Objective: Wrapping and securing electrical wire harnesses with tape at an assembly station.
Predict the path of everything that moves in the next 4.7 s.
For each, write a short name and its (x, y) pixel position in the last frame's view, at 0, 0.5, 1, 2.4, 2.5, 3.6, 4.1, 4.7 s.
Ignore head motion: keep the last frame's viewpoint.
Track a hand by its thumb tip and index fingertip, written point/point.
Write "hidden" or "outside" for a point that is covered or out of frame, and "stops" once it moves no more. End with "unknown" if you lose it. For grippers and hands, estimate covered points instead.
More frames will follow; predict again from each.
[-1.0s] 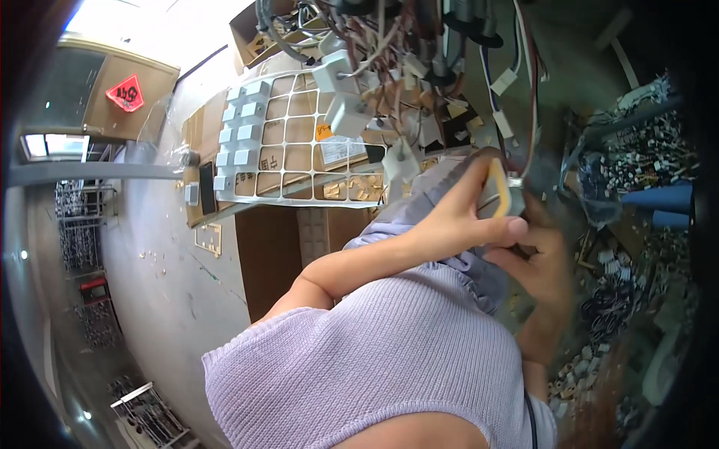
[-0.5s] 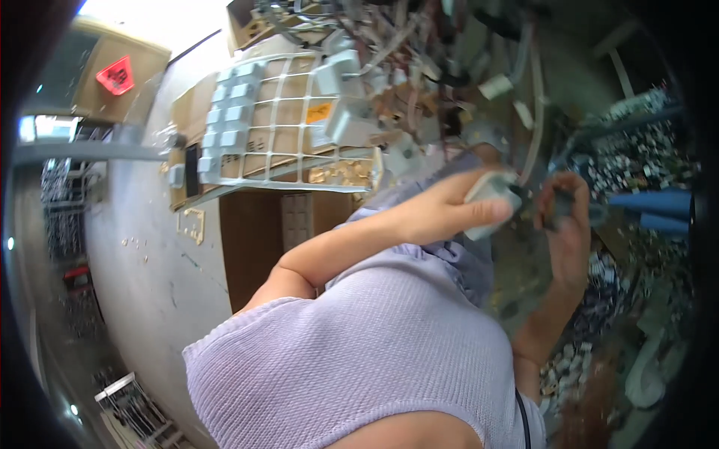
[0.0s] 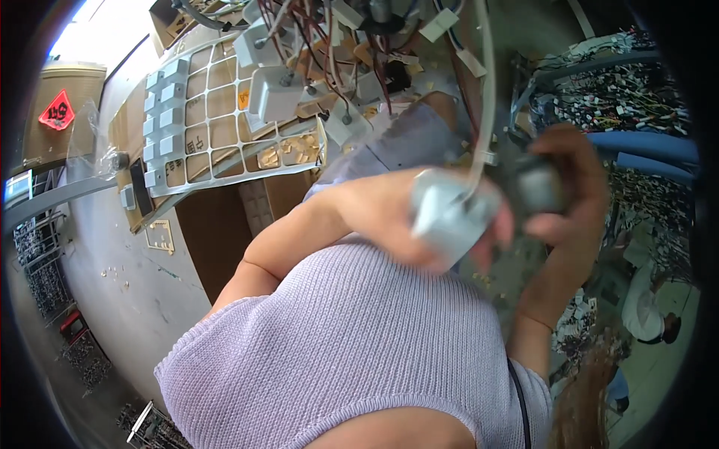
gray box module with red and white wires: (452, 216) (488, 167) (486, 164) (456, 172) (457, 165) hidden (430, 183) (427, 211)
roll of dark tape: (539, 185) (547, 185) (528, 203) (511, 144) (515, 146) (435, 153) (507, 155) (477, 146)
left hand: (414, 270)/(474, 245) (488, 196)/(516, 140) (479, 184)/(502, 128) (456, 210)/(486, 193) (459, 202)/(483, 179) (445, 183)/(452, 145) (456, 181)/(470, 193) (452, 178)/(471, 177)
right hand: (535, 226)/(553, 152) (517, 221)/(556, 144) (499, 240)/(516, 152) (500, 167)/(487, 138) (495, 171)/(486, 135) (535, 148)/(472, 153) (491, 186)/(479, 146) (473, 194)/(438, 108)

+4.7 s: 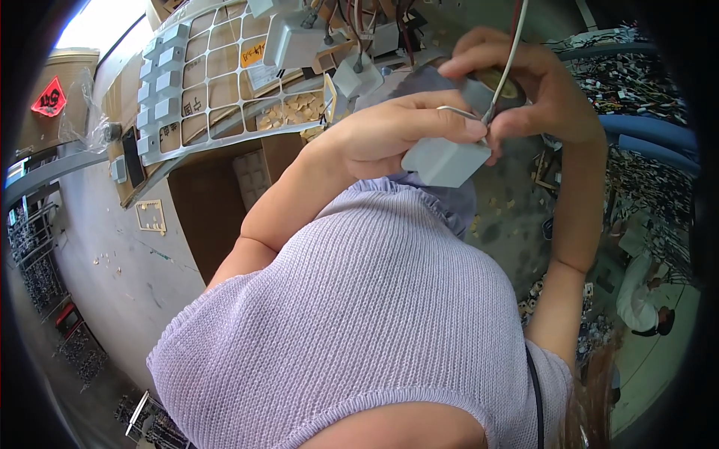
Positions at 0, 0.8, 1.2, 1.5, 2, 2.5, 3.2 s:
gray box module with red and white wires: (447, 157) (424, 119) (423, 152) (374, 164) (227, 127) hidden hidden
roll of dark tape: (500, 86) (492, 90) (482, 58) (455, 149) (393, 145) (337, 146) (435, 50)
bundle of wire harnesses with gray modules: (343, 22) (343, 22) (343, 22) (343, 22) (343, 22) outside outside
left hand: (474, 120)/(489, 125) (446, 80)/(449, 98) (448, 102)/(458, 122) (408, 133)/(409, 144) (193, 128)/(219, 119) outside outside
right hand: (499, 132)/(458, 51) (484, 111)/(480, 72) (447, 73)/(456, 33) (424, 149)/(433, 133) (595, 103)/(565, 103) (316, 155)/(310, 141) (416, 18)/(395, 11)

